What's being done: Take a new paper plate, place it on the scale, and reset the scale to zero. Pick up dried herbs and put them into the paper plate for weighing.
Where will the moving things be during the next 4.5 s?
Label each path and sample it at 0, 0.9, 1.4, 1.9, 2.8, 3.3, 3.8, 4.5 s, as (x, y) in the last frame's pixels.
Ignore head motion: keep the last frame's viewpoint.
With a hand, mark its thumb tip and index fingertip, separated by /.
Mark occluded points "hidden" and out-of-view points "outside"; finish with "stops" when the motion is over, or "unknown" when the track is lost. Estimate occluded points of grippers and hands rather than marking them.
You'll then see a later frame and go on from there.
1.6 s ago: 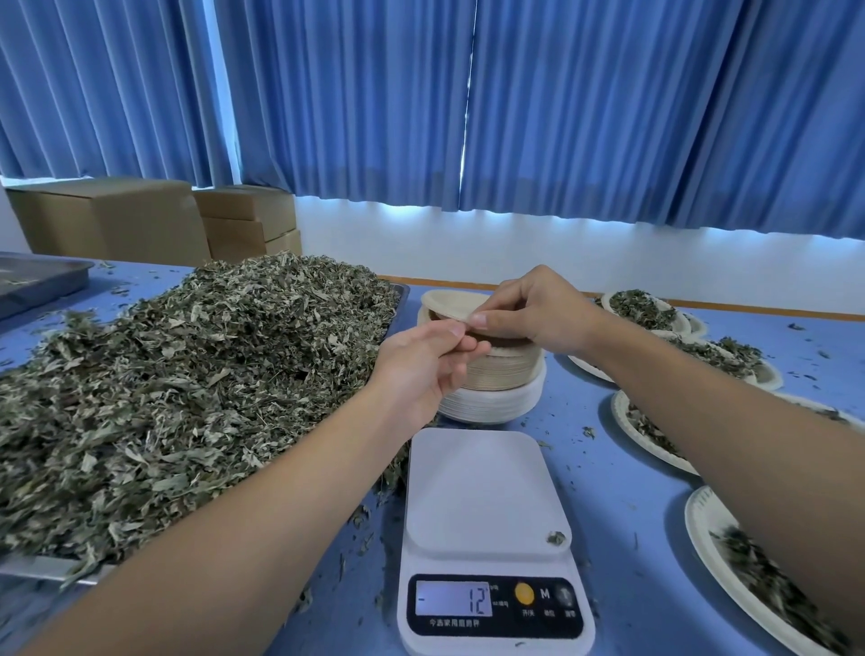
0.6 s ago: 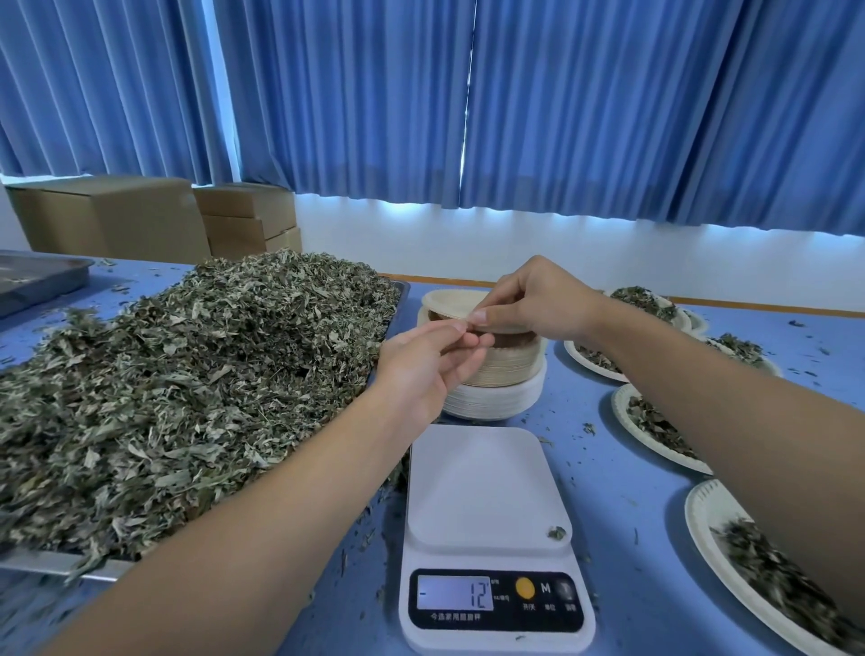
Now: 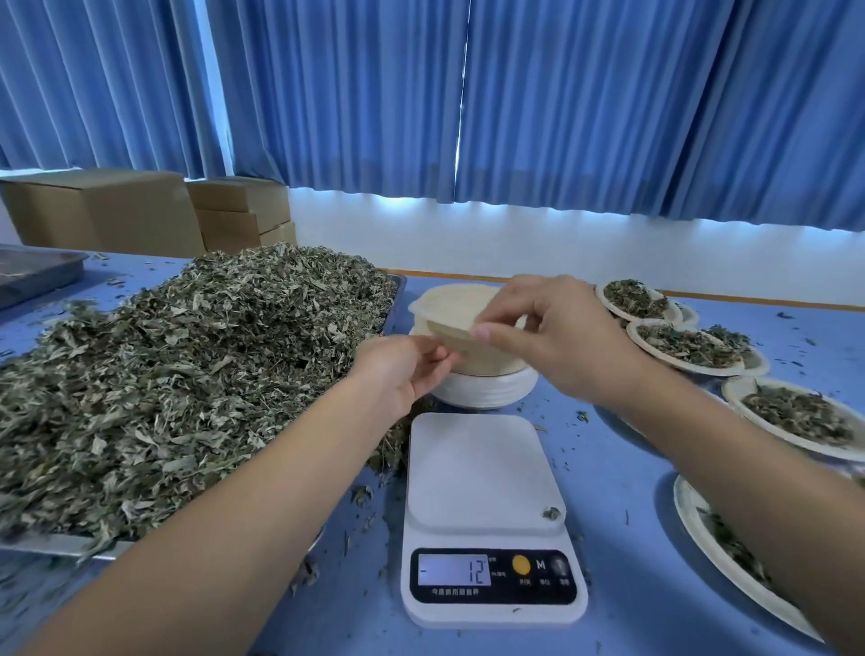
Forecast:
beige paper plate: (470, 311) (475, 453) stops
handful of dried herbs: hidden hidden hidden hidden (335, 304) (456, 353) (488, 436) (488, 436)
left hand: (443, 346)/(447, 344) (331, 381)/(316, 361) (321, 383)/(330, 367) (326, 333)/(321, 332) (351, 311)/(348, 301) (481, 335)/(477, 324) (473, 342)/(468, 347) (324, 394)/(308, 389)
right hand: (478, 332)/(478, 337) (571, 373)/(546, 396) (560, 376)/(516, 420) (573, 376)/(533, 405) (520, 412)/(524, 412) (544, 391)/(538, 404) (557, 387)/(548, 401) (582, 377)/(561, 413)

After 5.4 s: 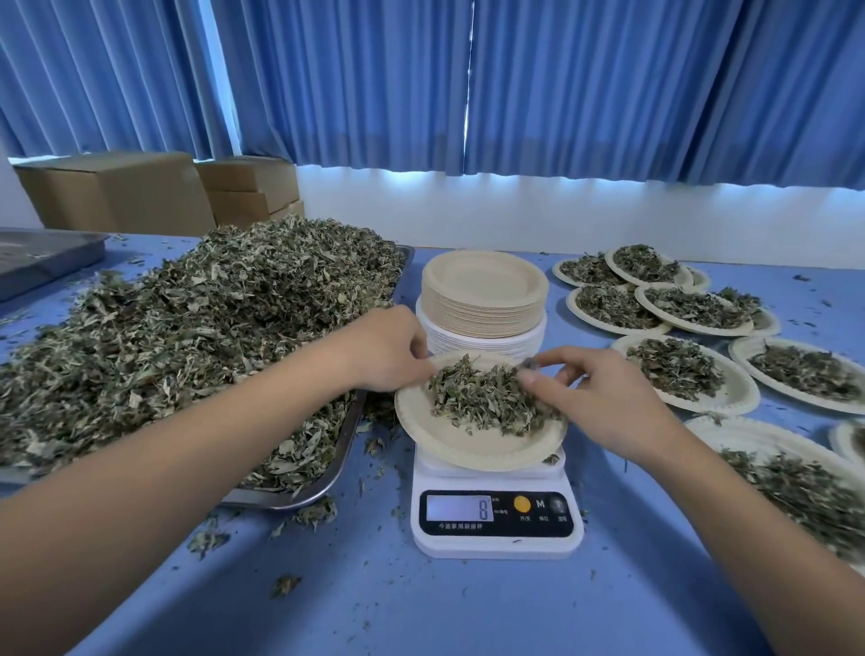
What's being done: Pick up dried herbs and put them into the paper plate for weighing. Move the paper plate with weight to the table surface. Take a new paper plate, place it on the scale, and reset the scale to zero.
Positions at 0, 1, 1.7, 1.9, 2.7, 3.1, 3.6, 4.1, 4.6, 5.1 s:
beige paper plate: (481, 411) (783, 371) (768, 367) stops
beige paper plate: (485, 279) (485, 279) (485, 279) (485, 279) (470, 273) (472, 274) (469, 267) (472, 264) (475, 260) (480, 277)
handful of dried herbs: (488, 396) (766, 361) (759, 361) stops
left hand: (433, 364)/(420, 372) (701, 348)/(686, 353) (617, 271)/(625, 287) (488, 266)/(497, 272) (446, 309)/(450, 312) (455, 306)/(455, 308) (459, 297)/(463, 296) (460, 294)/(466, 290) (468, 284)/(468, 283) (438, 264)/(440, 280)
right hand: (521, 366)/(529, 359) (801, 352)/(798, 347) (663, 271)/(649, 272) (538, 270)/(527, 255) (477, 288)/(478, 298) (474, 299)/(478, 303) (477, 283)/(473, 284) (479, 282)/(474, 282) (483, 263)/(479, 266) (471, 293)/(470, 298)

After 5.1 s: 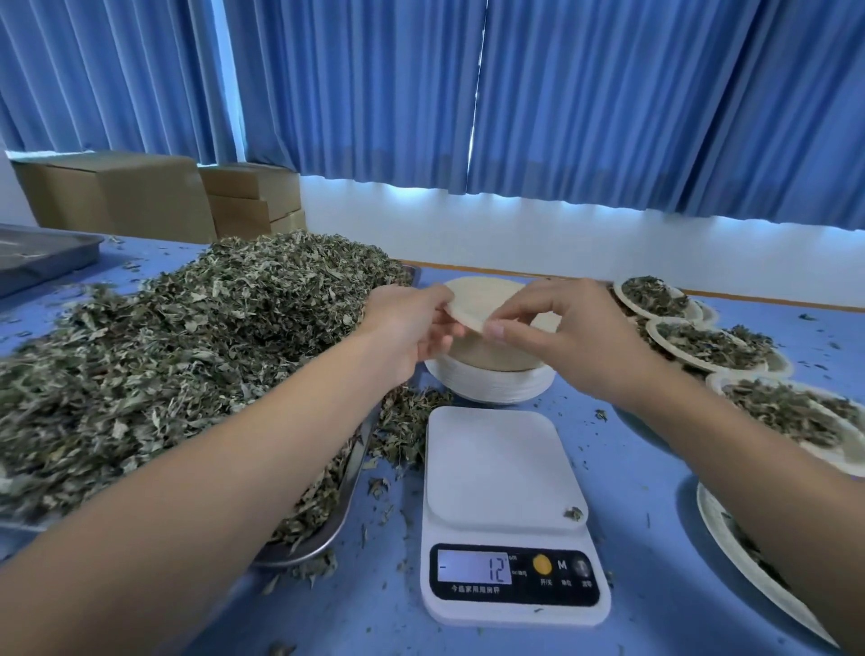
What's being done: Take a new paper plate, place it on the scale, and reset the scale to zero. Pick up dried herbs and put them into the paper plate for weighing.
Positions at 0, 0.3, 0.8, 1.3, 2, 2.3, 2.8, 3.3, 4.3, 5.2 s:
beige paper plate: (497, 307) (517, 386) (511, 448) stops
handful of dried herbs: hidden hidden hidden hidden (350, 334) (352, 322) (491, 382) (499, 436) stops
left hand: (455, 292)/(455, 307) (443, 351)/(445, 361) (434, 363)/(421, 386) (340, 377)/(335, 369) (353, 360)/(347, 324) (348, 331)/(350, 303) (502, 389)/(495, 359) (362, 366)/(378, 329) (341, 333)/(352, 313) (324, 336)/(344, 323)
right hand: (492, 326)/(491, 332) (630, 317)/(595, 317) (610, 357)/(567, 373) (613, 362)/(568, 383) (610, 361)/(564, 384) (610, 360)/(563, 385) (607, 360)/(564, 386) (603, 363)/(561, 390) (590, 366)/(558, 392) (592, 366)/(557, 394)

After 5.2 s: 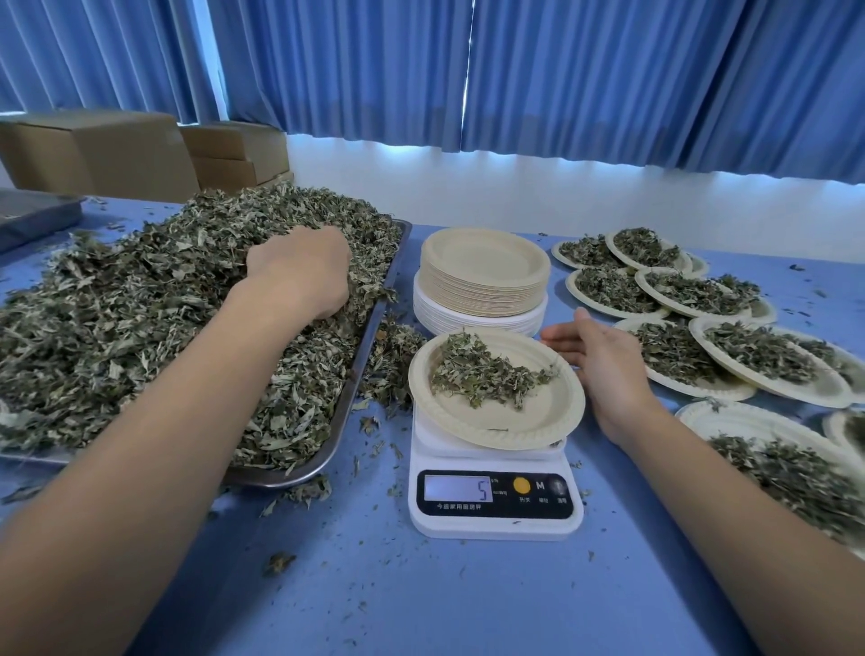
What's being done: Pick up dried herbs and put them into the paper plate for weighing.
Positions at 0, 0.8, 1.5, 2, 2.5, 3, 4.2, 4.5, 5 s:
beige paper plate: (496, 388) (496, 388) (496, 388) (496, 388) (496, 388) (496, 388) outside outside (838, 436)
handful of dried herbs: (485, 371) (485, 371) (485, 371) (485, 371) (485, 371) (485, 371) outside outside (863, 445)
handful of dried herbs: hidden (513, 297) (527, 400) (527, 400) (527, 400) (527, 400) outside outside outside
left hand: (312, 284)/(332, 272) (502, 306)/(515, 290) (343, 341)/(327, 314) (343, 345)/(338, 325) (339, 308)/(340, 303) (383, 280)/(389, 274) (785, 402)/(765, 373) (808, 445)/(791, 415) (701, 346)/(690, 350)
right hand: (576, 310)/(542, 338) (577, 311)/(544, 340) (576, 310)/(543, 340) (575, 310)/(542, 342) (574, 310)/(541, 342) (566, 313)/(546, 343) outside outside (747, 324)/(743, 324)

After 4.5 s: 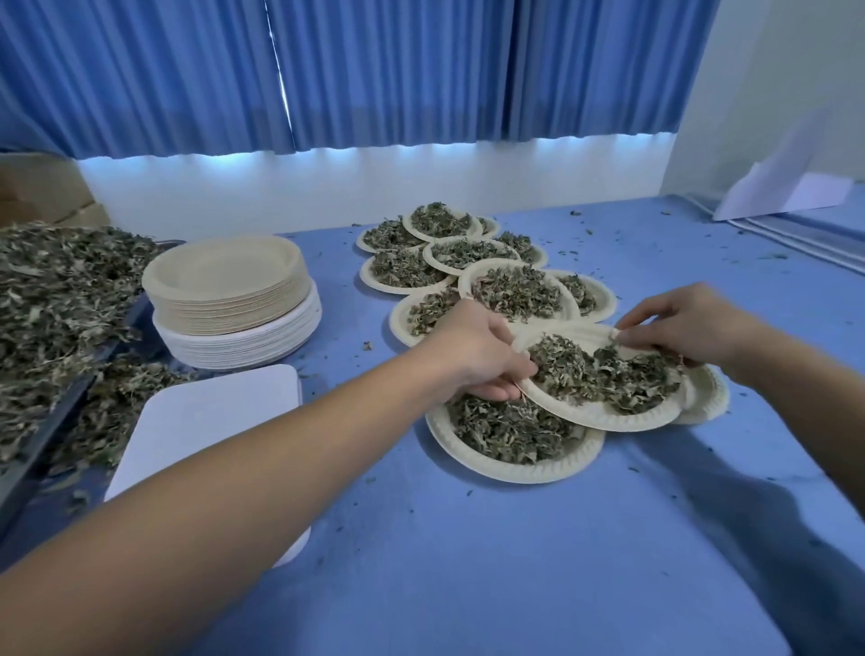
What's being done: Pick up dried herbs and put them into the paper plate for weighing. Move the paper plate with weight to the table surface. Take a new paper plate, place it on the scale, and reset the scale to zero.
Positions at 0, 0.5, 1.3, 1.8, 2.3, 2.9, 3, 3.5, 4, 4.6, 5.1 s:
beige paper plate: (601, 375) (533, 364) stops
beige paper plate: (223, 268) (223, 268) (223, 268) (199, 252) (222, 253) (242, 362) (258, 394) (261, 403) stops
handful of dried herbs: (638, 383) (613, 386) hidden hidden hidden hidden hidden hidden hidden hidden hidden
handful of dried herbs: hidden hidden hidden hidden hidden hidden hidden hidden hidden (123, 323) (74, 296)
left hand: (530, 375)/(514, 352) (431, 310)/(423, 315) (164, 284)/(169, 288) (170, 268)/(190, 266) (136, 257)/(154, 257) (15, 224)/(59, 269) (52, 271)/(70, 295) (97, 347)/(79, 374) (111, 333)/(89, 365) (81, 329)/(69, 358) (19, 291)/(26, 303)
right hand: (616, 341)/(621, 338) (464, 280)/(460, 280) (176, 300)/(206, 305) (179, 267)/(189, 271) (277, 247)/(289, 258) (301, 349)/(288, 339) (310, 369)/(299, 357) (339, 302)/(326, 329) (350, 299)/(329, 326) stops

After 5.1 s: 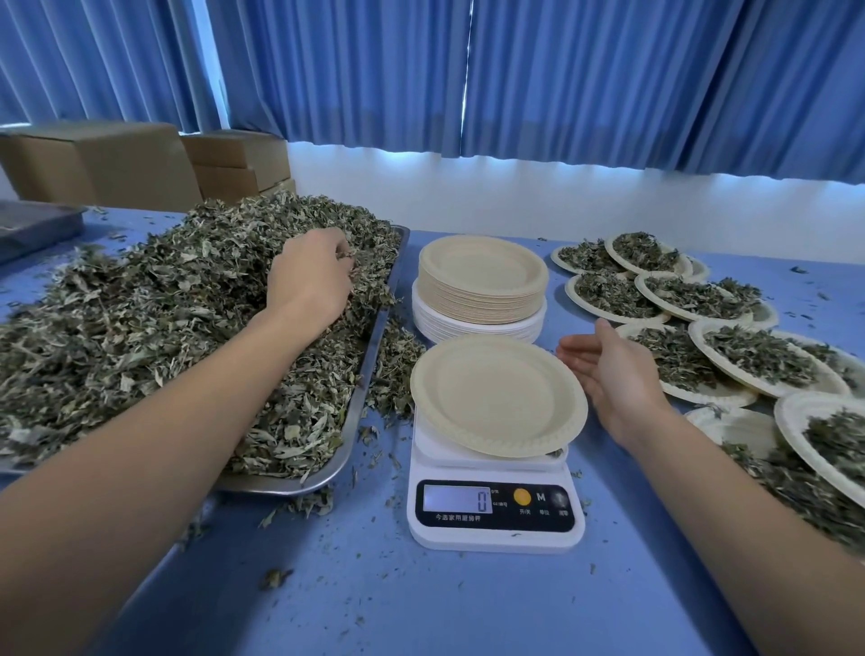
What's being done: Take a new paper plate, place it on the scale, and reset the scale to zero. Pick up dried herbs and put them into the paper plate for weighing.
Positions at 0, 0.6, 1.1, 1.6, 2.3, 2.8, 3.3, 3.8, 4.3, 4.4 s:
handful of dried herbs: (351, 264) (486, 316) (493, 382) stops
handful of dried herbs: hidden hidden hidden hidden hidden (351, 273) (393, 263) (476, 349) stops
left hand: (343, 255)/(345, 265) (511, 295)/(513, 295) (504, 308)/(502, 313) (363, 321)/(378, 269) (369, 279)/(362, 265) (350, 279)/(353, 266) (398, 265)/(397, 250) (463, 339)/(485, 312) (399, 377)/(431, 348) (396, 381)/(430, 350)

